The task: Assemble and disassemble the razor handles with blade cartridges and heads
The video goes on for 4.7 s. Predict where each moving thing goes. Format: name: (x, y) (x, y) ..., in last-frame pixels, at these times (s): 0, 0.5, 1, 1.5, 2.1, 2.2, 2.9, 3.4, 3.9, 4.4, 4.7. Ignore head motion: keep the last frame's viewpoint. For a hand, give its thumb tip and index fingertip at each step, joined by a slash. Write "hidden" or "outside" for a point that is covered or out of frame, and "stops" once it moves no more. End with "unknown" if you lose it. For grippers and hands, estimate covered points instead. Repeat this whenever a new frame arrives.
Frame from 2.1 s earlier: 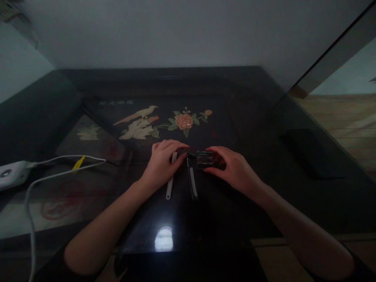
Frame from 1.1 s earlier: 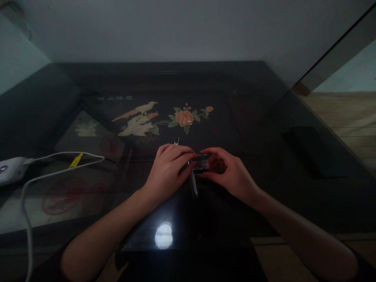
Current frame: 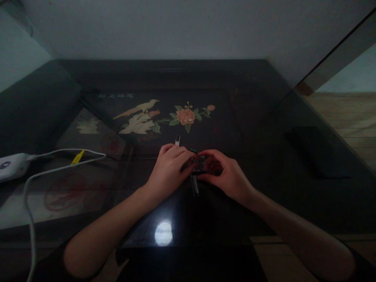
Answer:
left hand: (194, 162)/(197, 161) (195, 163)/(197, 161) (193, 161)/(196, 162) (197, 163)/(196, 163) (195, 162)/(196, 160) (196, 162)/(197, 161) (195, 163)/(194, 167) (195, 163)/(195, 160) (202, 168)/(203, 160) stops

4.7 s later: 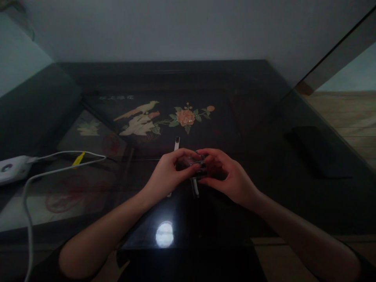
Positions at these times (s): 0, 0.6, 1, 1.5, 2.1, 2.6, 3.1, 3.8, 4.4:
clear plastic blade cartridge case: (197, 164) (201, 161) (200, 162) (200, 161) (199, 161) (246, 159) (250, 164) (255, 162) (255, 163)
black and grey razor: (195, 183) (195, 183) (195, 183) (195, 183) (195, 183) (194, 180) (195, 181) (230, 176) (247, 176)
left hand: (201, 166)/(201, 159) (195, 154)/(202, 153) (197, 162)/(200, 154) (193, 156)/(197, 152) (187, 154)/(191, 149) (191, 165)/(191, 162) (193, 167)/(194, 164) (227, 164)/(227, 160) (245, 163)/(243, 161)
right hand: (199, 181)/(197, 155) (201, 174)/(202, 151) (201, 175)/(201, 153) (202, 172)/(200, 153) (200, 174)/(200, 156) (248, 169)/(245, 152) (255, 173)/(249, 155) (256, 170)/(253, 156) (256, 172)/(253, 156)

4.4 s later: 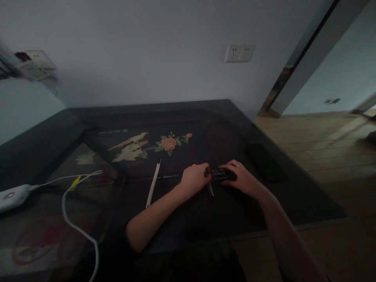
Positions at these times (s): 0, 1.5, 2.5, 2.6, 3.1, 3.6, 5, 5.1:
slim white razor handle: (153, 184) (194, 184) (198, 183) (198, 183) stops
left hand: (210, 175)/(210, 174) (196, 179)/(191, 185) (198, 177)/(194, 184) (198, 177)/(194, 184) (184, 167)/(182, 177) (171, 211)/(161, 215) (170, 214)/(162, 229) (170, 214)/(163, 228)
right hand: (221, 182)/(218, 169) (222, 180)/(219, 167) (223, 181)/(219, 169) (222, 181)/(219, 170) (225, 166)/(224, 163) (156, 214)/(171, 219) (163, 208)/(178, 223) (163, 206)/(178, 223)

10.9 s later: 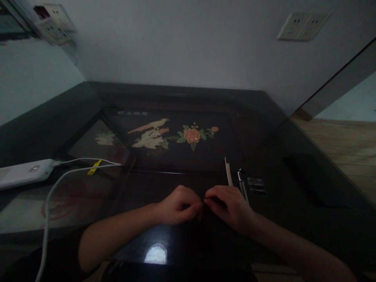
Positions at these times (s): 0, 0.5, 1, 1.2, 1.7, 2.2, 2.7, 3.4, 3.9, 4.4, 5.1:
clear plastic blade cartridge case: (257, 186) (257, 186) (257, 186) (257, 186) (257, 186) (257, 186) (257, 186) (257, 186) (257, 186) (256, 184) (200, 179)
black and grey razor: (243, 185) (243, 185) (243, 185) (243, 185) (243, 185) (244, 195) (243, 196) (181, 189) (171, 189) (172, 185) (174, 187)
slim white razor handle: (229, 177) (230, 188) (224, 182) (216, 182) (204, 195) (167, 177) (163, 180) (163, 179) (163, 179) (161, 182) (161, 182)
left hand: (204, 205)/(198, 224) (202, 197)/(198, 215) (207, 192)/(201, 206) (205, 183)/(200, 197) (208, 185)/(203, 195) (175, 167)/(162, 176) (171, 169)/(159, 178) (168, 173)/(157, 178) (165, 173)/(160, 175) (173, 171)/(166, 174) (177, 177)/(175, 173)
right hand: (205, 199)/(206, 204) (225, 181)/(225, 175) (226, 181)/(221, 179) (215, 179)/(218, 180) (203, 195)/(210, 194) (239, 182)/(241, 181) (236, 185)/(233, 185) (180, 177)/(177, 174) (170, 176)/(169, 173) (249, 179)/(249, 175) (199, 188)/(200, 174)

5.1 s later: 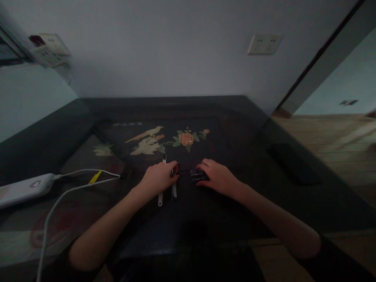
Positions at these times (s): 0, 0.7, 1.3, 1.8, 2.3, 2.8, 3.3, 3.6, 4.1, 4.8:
clear plastic blade cartridge case: (197, 175) (189, 175) stops
left hand: (177, 176)/(174, 173) (174, 176)/(174, 173) (175, 174)/(175, 173) (177, 171)/(176, 170) (210, 230)/(203, 226) (202, 246)/(194, 237) (206, 236)/(200, 230) (207, 230)/(199, 228) stops
right hand: (197, 183)/(197, 171) (188, 184)/(189, 170) (186, 182)/(188, 168) (185, 181)/(187, 168) (203, 188)/(204, 196) (210, 218)/(220, 219) (208, 214)/(216, 220) stops

